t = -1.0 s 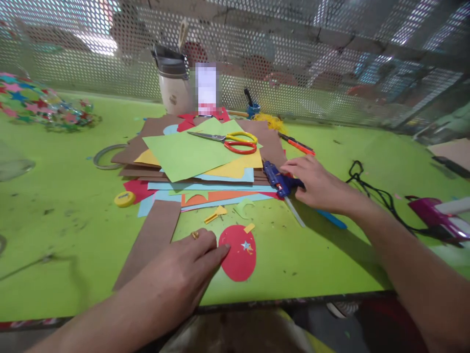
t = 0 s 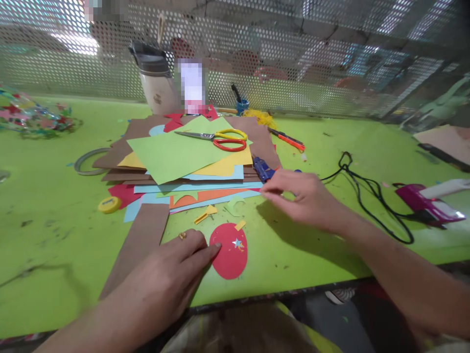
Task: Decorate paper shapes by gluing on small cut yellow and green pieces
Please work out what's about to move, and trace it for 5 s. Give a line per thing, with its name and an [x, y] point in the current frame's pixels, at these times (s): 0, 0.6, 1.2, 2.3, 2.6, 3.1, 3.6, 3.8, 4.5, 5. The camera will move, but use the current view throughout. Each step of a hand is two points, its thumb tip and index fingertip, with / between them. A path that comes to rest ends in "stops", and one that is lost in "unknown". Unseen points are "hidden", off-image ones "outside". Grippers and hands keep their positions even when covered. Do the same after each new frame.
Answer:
blue hot glue gun: [264, 172] [274, 174] [269, 214] [262, 221] stops
right hand: [267, 193]/[261, 197] [284, 180]/[274, 170] [278, 234]/[264, 229] [267, 236]/[259, 231] [267, 235]/[261, 236] [269, 233]/[264, 238] stops

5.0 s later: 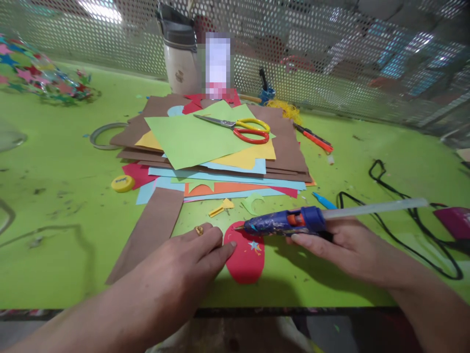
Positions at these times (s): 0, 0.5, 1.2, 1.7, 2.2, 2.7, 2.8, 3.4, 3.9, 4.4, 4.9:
blue hot glue gun: [288, 222] [286, 218] [287, 220] [288, 220] [286, 218] [289, 220] [291, 219] [330, 164] [308, 173] [322, 178] [322, 178]
right hand: [291, 237]/[286, 243] [291, 235]/[286, 243] [292, 235]/[287, 244] [291, 232]/[291, 247] [291, 234]/[291, 246] [292, 233]/[287, 242] [295, 234]/[286, 240] [322, 178]/[322, 161] [321, 181]/[309, 165] [226, 232]/[226, 235] [225, 225]/[236, 232]

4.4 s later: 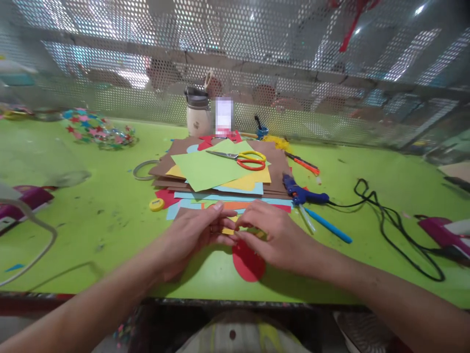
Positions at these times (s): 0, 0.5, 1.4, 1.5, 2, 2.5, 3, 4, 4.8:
small yellow paper strip: [229, 231] [233, 228] [237, 224] [236, 220] [239, 235] [239, 233] [241, 237] stops
left hand: [226, 204]/[240, 219] [229, 200]/[239, 201] [244, 225]/[237, 231] [241, 223]/[233, 229] [234, 235]/[231, 239] [232, 231]/[234, 236] [234, 232]/[231, 239] stops
right hand: [235, 232]/[236, 236] [235, 229]/[243, 235] [240, 226]/[245, 232] [251, 218]/[253, 222] [277, 213]/[277, 218] [265, 239]/[261, 245] [263, 242]/[257, 247] [258, 257]/[253, 260] [259, 257]/[252, 259]

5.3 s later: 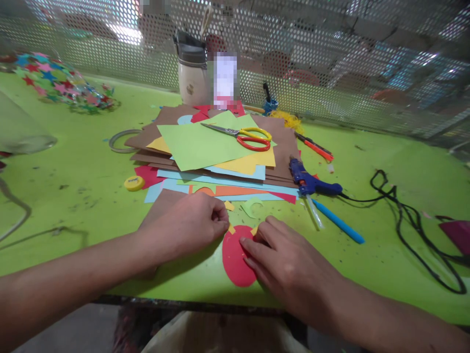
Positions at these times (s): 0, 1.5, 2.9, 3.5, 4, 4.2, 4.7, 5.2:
red and light blue paper disc: [241, 256] hidden [243, 256] [242, 256] [240, 256] [239, 254] [265, 244] [250, 211]
small yellow paper strip: [231, 229] hidden [229, 227] [230, 229] [230, 229] [230, 227] [252, 192] [237, 190]
right hand: [250, 255]/[244, 254] [275, 233]/[265, 231] [254, 243]/[236, 238] [260, 233]/[240, 233] [240, 284]/[248, 277] [246, 279]/[247, 283] [289, 294]/[270, 287] [265, 243]/[245, 251]

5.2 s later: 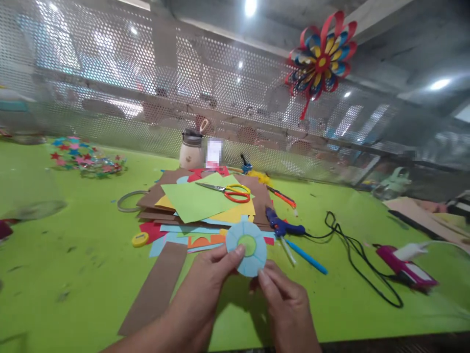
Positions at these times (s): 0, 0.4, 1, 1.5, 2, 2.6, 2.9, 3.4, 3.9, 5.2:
red and light blue paper disc: [246, 248] [244, 257] [243, 259] [242, 262] [243, 265] [244, 268] [244, 269] [246, 268] [245, 267] hidden
small yellow paper strip: [236, 235] [229, 235] [230, 235] [228, 239] [229, 240] [230, 243] [230, 245] [231, 244] [231, 244] hidden
left hand: [250, 244]/[257, 266] [249, 250]/[258, 259] [241, 256]/[246, 267] [244, 249]/[235, 251] [243, 250]/[233, 258] [238, 251]/[231, 255] [240, 248]/[232, 256] [238, 251]/[232, 255] [242, 251]/[234, 259] unknown
right hand: [258, 272]/[245, 283] [261, 246]/[258, 255] [253, 245]/[254, 257] [253, 246]/[255, 261] [253, 246]/[254, 258] [252, 247]/[256, 262] [252, 248]/[256, 262] [251, 249]/[256, 261] [251, 248]/[256, 261] [318, 251]/[314, 257]

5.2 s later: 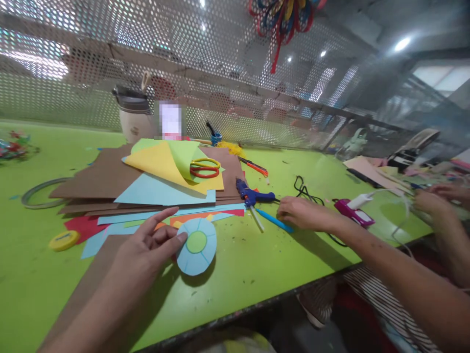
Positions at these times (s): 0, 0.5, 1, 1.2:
red and light blue paper disc: hidden [149, 213] [179, 233] [190, 240]
small yellow paper strip: hidden [122, 202] [159, 217] [170, 222]
right hand: [283, 217]/[280, 223] [283, 219]/[288, 227] [286, 215]/[290, 219] [264, 218]/[264, 218]

